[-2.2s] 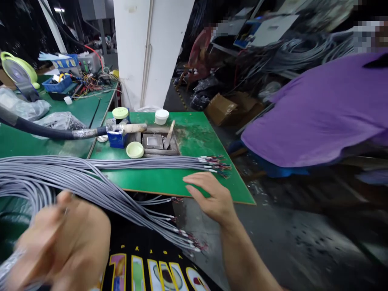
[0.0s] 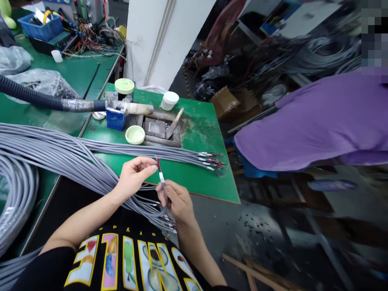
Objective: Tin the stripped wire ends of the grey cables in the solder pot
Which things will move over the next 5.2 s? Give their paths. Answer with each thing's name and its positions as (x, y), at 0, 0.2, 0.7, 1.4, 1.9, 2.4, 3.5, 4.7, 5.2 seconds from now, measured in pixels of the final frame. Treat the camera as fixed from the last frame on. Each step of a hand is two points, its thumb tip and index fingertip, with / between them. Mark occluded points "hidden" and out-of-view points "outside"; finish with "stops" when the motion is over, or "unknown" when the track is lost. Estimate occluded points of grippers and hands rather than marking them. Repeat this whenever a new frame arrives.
grey cable with stripped wire ends: (164, 188) (162, 187) (161, 187) (156, 184) (153, 184) (169, 199) (169, 180) (172, 155) (177, 148)
left hand: (161, 168)/(156, 165) (160, 167)/(154, 164) (153, 167)/(152, 167) (151, 167)/(149, 168) (154, 165)/(149, 168) (158, 181)/(160, 184) (128, 165)/(130, 164) (126, 167)/(126, 166) (125, 167)/(127, 166)
right hand: (163, 184)/(155, 191) (162, 184)/(153, 191) (160, 183)/(150, 188) (156, 184)/(146, 186) (154, 185)/(145, 188) (162, 177)/(147, 174) (149, 146)/(151, 155) (147, 128)/(149, 131) (162, 126)/(163, 129)

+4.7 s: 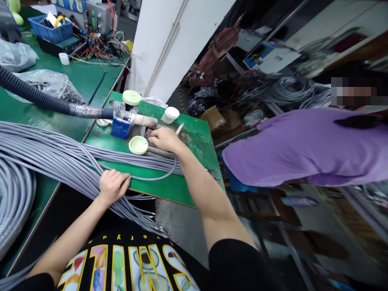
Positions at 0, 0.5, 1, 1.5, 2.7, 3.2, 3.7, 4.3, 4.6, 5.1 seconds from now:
grey cable with stripped wire ends: (173, 167) (177, 160) (176, 161) (178, 161) (183, 198) (166, 206) (162, 225) (150, 219) (143, 213) (150, 207)
left hand: (129, 176)/(130, 175) (129, 176)/(130, 176) (129, 177)/(130, 176) (129, 177)/(130, 176) (176, 188)/(172, 185) (168, 194)/(169, 196) (173, 211)/(170, 217) (156, 202)/(156, 203) (143, 191)/(145, 195) (149, 190)/(150, 190)
right hand: (151, 138)/(152, 142) (164, 137)/(164, 140) (163, 139)/(163, 141) (165, 138)/(167, 144) (179, 198)/(170, 190) (166, 206)/(160, 183) (166, 189)/(166, 194) (154, 184)/(154, 188) (151, 184)/(150, 186) (158, 192)/(153, 191)

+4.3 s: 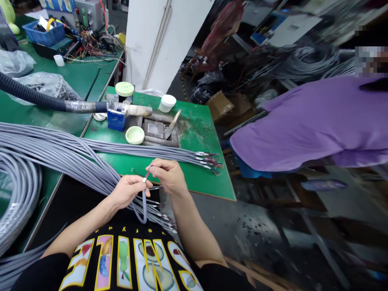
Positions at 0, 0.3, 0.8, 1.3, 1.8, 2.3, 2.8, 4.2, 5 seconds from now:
grey cable with stripped wire ends: (144, 200) (138, 195) (145, 190) (150, 190) (156, 188) (149, 187) (158, 173) (173, 124) (167, 122)
left hand: (147, 183)/(151, 187) (136, 175)/(140, 180) (142, 173)/(145, 175) (150, 177)/(148, 182) (156, 180)/(150, 184) (145, 170)/(147, 174) (129, 158)/(133, 157) (108, 156)/(110, 154) (107, 155)/(110, 153)
right hand: (146, 169)/(147, 172) (145, 170)/(144, 171) (152, 176)/(145, 174) (149, 170)/(145, 171) (146, 164)/(148, 169) (150, 163)/(148, 166) (145, 165)/(139, 159) (158, 111)/(155, 115) (164, 111)/(161, 116)

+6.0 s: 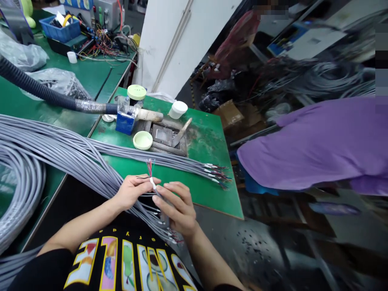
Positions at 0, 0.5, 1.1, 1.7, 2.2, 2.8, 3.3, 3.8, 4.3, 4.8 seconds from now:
grey cable with stripped wire ends: (160, 197) (160, 204) (165, 206) (166, 205) (166, 204) (166, 205) (164, 205) (160, 207) (158, 213) hidden
left hand: (155, 186)/(160, 184) (157, 193)/(160, 192) (162, 199)/(164, 195) (165, 192)/(160, 197) (173, 190)/(157, 198) (169, 191)/(158, 198) (161, 193)/(156, 199) (158, 192)/(153, 200) (165, 192)/(155, 205) (134, 167)/(129, 170)
right hand: (161, 204)/(151, 200) (161, 211)/(154, 205) (165, 209)/(162, 207) (167, 206)/(166, 204) (170, 207)/(169, 204) (169, 205)/(169, 205) (165, 207)/(164, 208) (162, 208)/(161, 208) (159, 219)/(150, 217) (170, 224)/(167, 220)

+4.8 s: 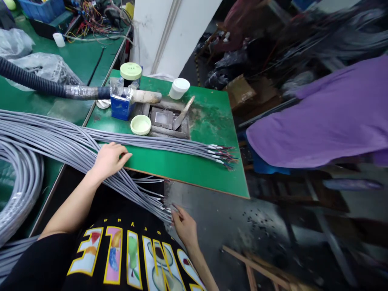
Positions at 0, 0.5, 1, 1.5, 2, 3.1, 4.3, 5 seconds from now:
grey cable with stripped wire ends: hidden hidden hidden hidden hidden (212, 172) (170, 186) (167, 184)
large bundle of grey cables: (82, 151) (81, 157) (74, 164) (81, 166) (85, 163) (82, 156) stops
left hand: (131, 154)/(128, 157) (123, 161)/(117, 167) (111, 191)/(104, 196) (111, 187)/(125, 180) (123, 184)/(134, 181) (147, 169)/(150, 171) (168, 159)/(162, 158) (162, 156)/(156, 161)
right hand: (173, 207)/(170, 203) (136, 178)/(134, 182) (135, 195)/(141, 207) (136, 193)/(144, 203) (145, 189)/(150, 198) (238, 169)/(224, 162) (172, 181)/(165, 192) (170, 181)/(164, 192)

